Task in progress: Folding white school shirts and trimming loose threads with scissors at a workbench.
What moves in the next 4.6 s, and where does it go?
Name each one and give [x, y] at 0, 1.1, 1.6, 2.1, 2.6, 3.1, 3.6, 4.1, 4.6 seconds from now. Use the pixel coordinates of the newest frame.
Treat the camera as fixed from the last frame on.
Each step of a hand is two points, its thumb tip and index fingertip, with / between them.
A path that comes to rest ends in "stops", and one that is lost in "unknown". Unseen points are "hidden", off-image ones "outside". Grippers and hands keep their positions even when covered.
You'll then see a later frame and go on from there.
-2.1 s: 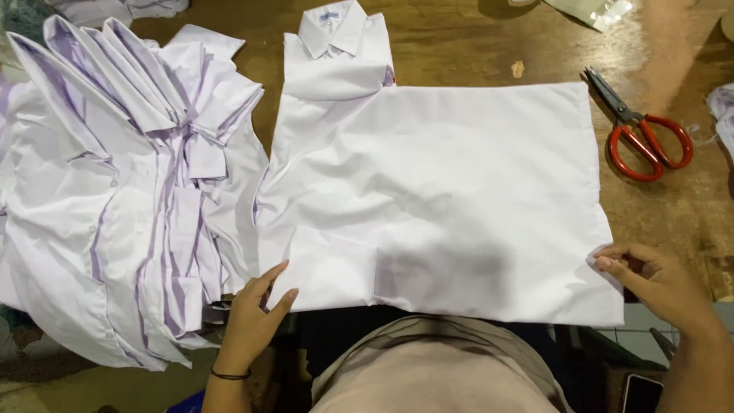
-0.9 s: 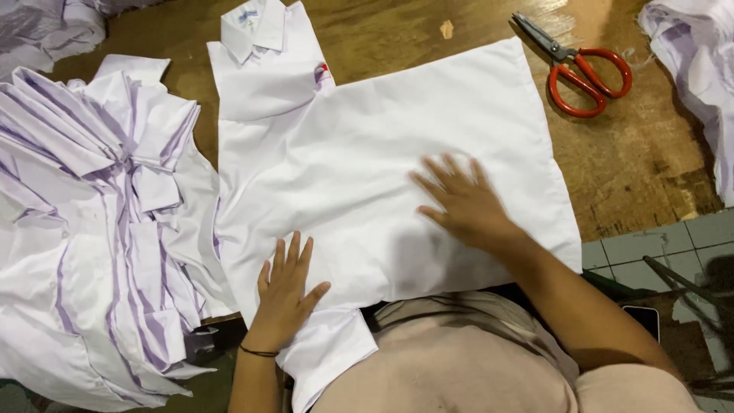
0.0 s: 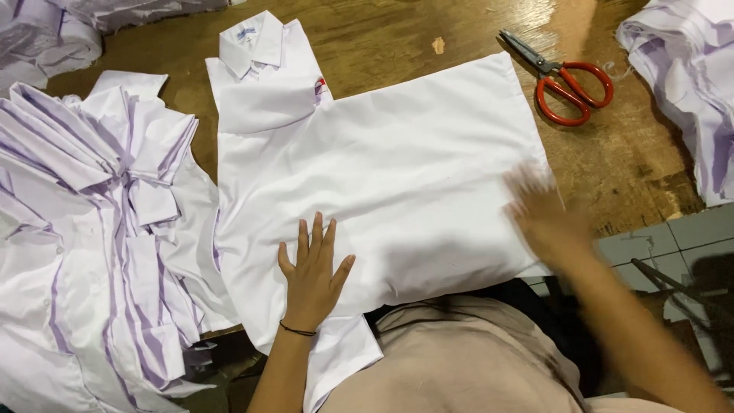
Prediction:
right hand: [492, 207]/[505, 173] [483, 192]/[501, 154] [509, 212]/[519, 200] [423, 251]/[417, 215] [588, 185]/[607, 146] [468, 268]/[466, 255] [472, 257]/[475, 255] stops

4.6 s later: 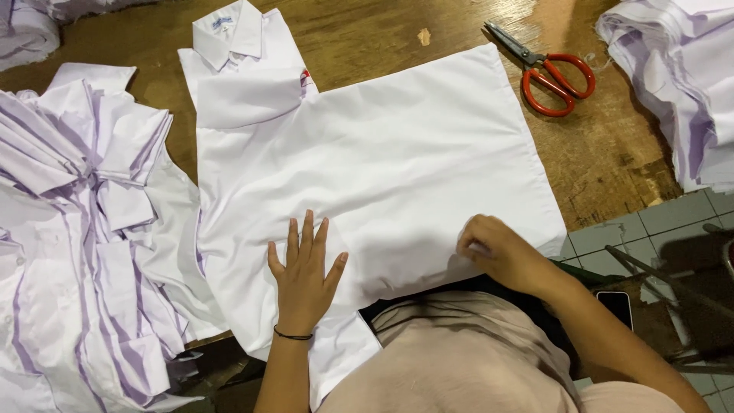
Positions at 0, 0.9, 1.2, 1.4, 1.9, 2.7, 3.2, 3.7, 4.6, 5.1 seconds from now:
white short-sleeved school shirt: [373, 187] [373, 187] [373, 192] [377, 195] [365, 196] [348, 206] [357, 210] [382, 229] [389, 232] [391, 230]
left hand: [346, 253]/[325, 222] [342, 255]/[325, 220] [343, 257]/[325, 220] [343, 258]/[325, 221] [341, 258]/[321, 222] [209, 306]/[190, 297] [186, 311]/[179, 299] [235, 361]/[244, 341] [206, 158]/[215, 160] [208, 164]/[204, 169]
right hand: [467, 254]/[465, 250] [582, 155]/[570, 158] [490, 168]/[494, 132] [526, 138]/[535, 108] [432, 165]/[438, 127] [531, 168]/[540, 158] [555, 165]/[566, 172] [565, 205]/[576, 193] [502, 80]/[512, 90] [505, 80]/[515, 84]

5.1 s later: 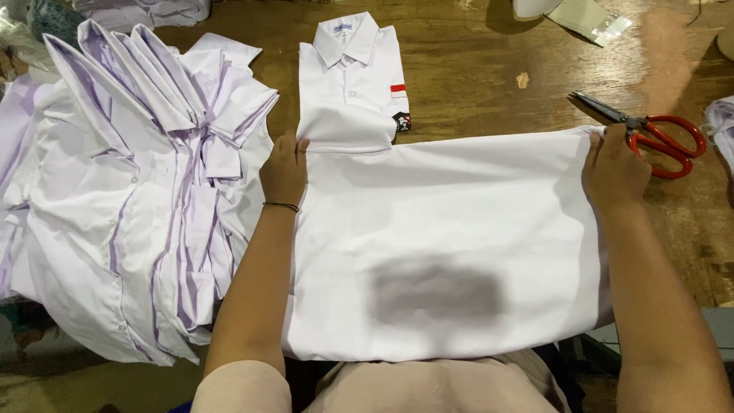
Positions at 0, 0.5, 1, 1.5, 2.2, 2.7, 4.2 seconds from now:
white short-sleeved school shirt: [445, 244] [438, 249] [431, 251] [438, 249] stops
left hand: [302, 141]/[296, 144] [413, 183]/[412, 157] [394, 187]/[381, 160] [385, 184]/[368, 157] [377, 192]/[368, 168] [373, 194]/[374, 173] [376, 194]/[364, 166]
right hand: [597, 136]/[606, 142] [425, 189]/[428, 159] [513, 163]/[534, 133] [432, 188]/[442, 155] [384, 199]/[385, 175] [375, 187]/[378, 161] [509, 169]/[522, 142]

